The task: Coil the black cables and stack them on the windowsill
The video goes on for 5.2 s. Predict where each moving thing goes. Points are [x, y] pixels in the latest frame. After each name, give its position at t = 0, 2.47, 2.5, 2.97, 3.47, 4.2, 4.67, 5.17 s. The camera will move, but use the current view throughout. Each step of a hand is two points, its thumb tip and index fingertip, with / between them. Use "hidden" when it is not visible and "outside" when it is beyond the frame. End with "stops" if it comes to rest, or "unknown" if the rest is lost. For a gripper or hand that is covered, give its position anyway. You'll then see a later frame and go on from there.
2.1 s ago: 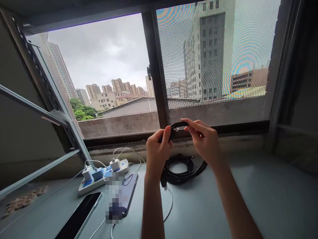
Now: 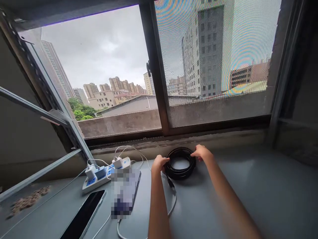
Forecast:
thick black cable coil: [180, 161] [180, 161] [180, 161] [180, 161] [179, 162] [204, 160] stops
bundle of coiled black cables: [179, 167] [179, 167] [179, 167] [179, 167] [178, 165] [204, 162] stops
left hand: [169, 159]/[167, 161] [165, 157]/[163, 164] [164, 158]/[161, 165] [153, 161]/[151, 168] [155, 160]/[152, 167] [147, 158]/[146, 167] stops
right hand: [191, 153]/[192, 154] [200, 157]/[201, 159] [200, 157]/[201, 158] [189, 148]/[199, 145] [187, 156]/[190, 153] [214, 150]/[217, 147] [194, 153]/[197, 151] [191, 159]/[194, 157]

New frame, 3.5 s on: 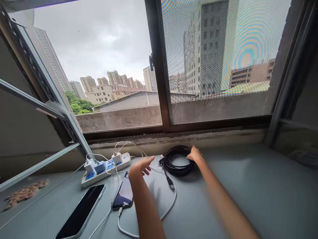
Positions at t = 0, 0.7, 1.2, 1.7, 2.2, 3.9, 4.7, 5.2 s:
thick black cable coil: [179, 159] [204, 157] [206, 158] [206, 157] [207, 155] hidden hidden hidden
bundle of coiled black cables: [179, 161] [204, 159] [206, 159] [206, 158] [207, 157] [198, 162] [201, 163] [203, 158]
left hand: [155, 156]/[152, 163] [147, 154]/[145, 163] [149, 153]/[146, 162] [148, 152]/[147, 162] [148, 153]/[146, 162] [185, 156]/[178, 154] [189, 156]/[183, 151] [188, 148]/[187, 149]
right hand: [186, 153]/[189, 150] [214, 147]/[216, 145] [193, 150]/[196, 149] [190, 156]/[193, 154] [191, 151]/[193, 151] [212, 153]/[215, 153] unknown

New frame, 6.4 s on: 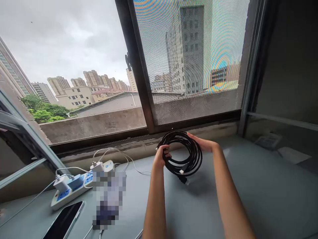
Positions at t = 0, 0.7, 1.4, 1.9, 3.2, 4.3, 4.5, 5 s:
bundle of coiled black cables: [181, 154] [192, 154] [196, 160] [196, 158] [195, 159] [198, 159] [198, 159] [207, 156]
thin black HDMI cable: hidden hidden hidden hidden [191, 149] [135, 144] [135, 146] [132, 148]
left hand: [168, 142]/[170, 144] [179, 146]/[180, 150] [184, 156]/[179, 157] unknown

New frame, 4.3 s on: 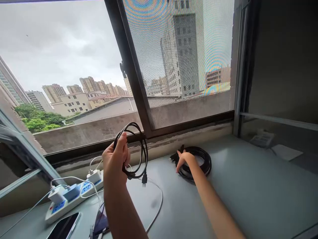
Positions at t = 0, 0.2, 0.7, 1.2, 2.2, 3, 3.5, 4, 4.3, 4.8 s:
bundle of coiled black cables: [196, 161] [196, 161] [205, 158] [212, 157] [206, 161] stops
thin black HDMI cable: [131, 151] [131, 152] [128, 154] [135, 159] [159, 144] [161, 144] [172, 142] [174, 138] [176, 141] [174, 147]
left hand: [129, 133]/[126, 148] [127, 134]/[126, 147] [127, 135]/[125, 147] [131, 135]/[138, 139] [139, 129]/[148, 132] [118, 130]/[139, 148] [167, 138]/[175, 165] [172, 134]/[175, 149] [132, 129]/[137, 131] [146, 134]/[151, 135]

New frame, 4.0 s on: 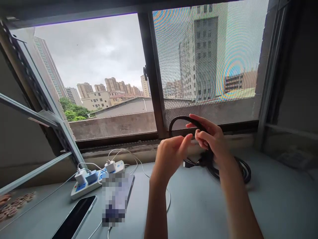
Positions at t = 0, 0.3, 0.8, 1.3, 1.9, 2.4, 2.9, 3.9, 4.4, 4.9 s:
thin black HDMI cable: [190, 139] [191, 143] [190, 149] [192, 150] [188, 150] [181, 150] [185, 162] [189, 143] [188, 143] [182, 144]
left hand: [189, 136]/[190, 150] [151, 127]/[154, 129] [164, 133]/[167, 134] [164, 134]/[170, 132] [161, 138]/[161, 135] [151, 133]/[151, 132] [161, 137]/[164, 135] [172, 139]/[180, 135] [175, 134]/[185, 142] [151, 131]/[157, 134]
right hand: [196, 134]/[189, 116] [207, 133]/[200, 117] [209, 129]/[202, 119] [206, 123]/[197, 120] [200, 127]/[194, 125] [194, 129]/[189, 127] [186, 134]/[179, 131] [201, 120]/[198, 116] [204, 120]/[196, 117] [196, 130]/[193, 121]

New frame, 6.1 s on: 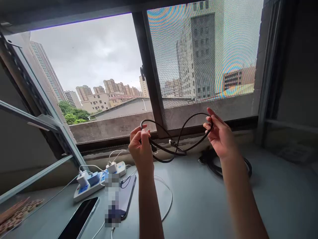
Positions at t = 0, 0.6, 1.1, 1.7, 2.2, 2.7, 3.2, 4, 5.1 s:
thin black HDMI cable: [176, 141] [176, 149] [179, 151] [184, 164] [172, 153] [160, 150] [173, 144] [177, 150] [167, 159]
left hand: [145, 130]/[152, 139] [135, 131]/[137, 140] [145, 130]/[149, 145] [172, 139]/[171, 136] [154, 130]/[151, 133] [141, 129]/[138, 132] [153, 131]/[151, 133] [159, 130]/[156, 128] [127, 135]/[127, 126]
right hand: [208, 115]/[207, 110] [216, 114]/[217, 109] [198, 118]/[196, 115] [180, 135]/[179, 134] [180, 143]/[177, 128] [177, 171]/[172, 176] [192, 127]/[196, 126] [189, 125]/[199, 129] [183, 154]/[177, 157]

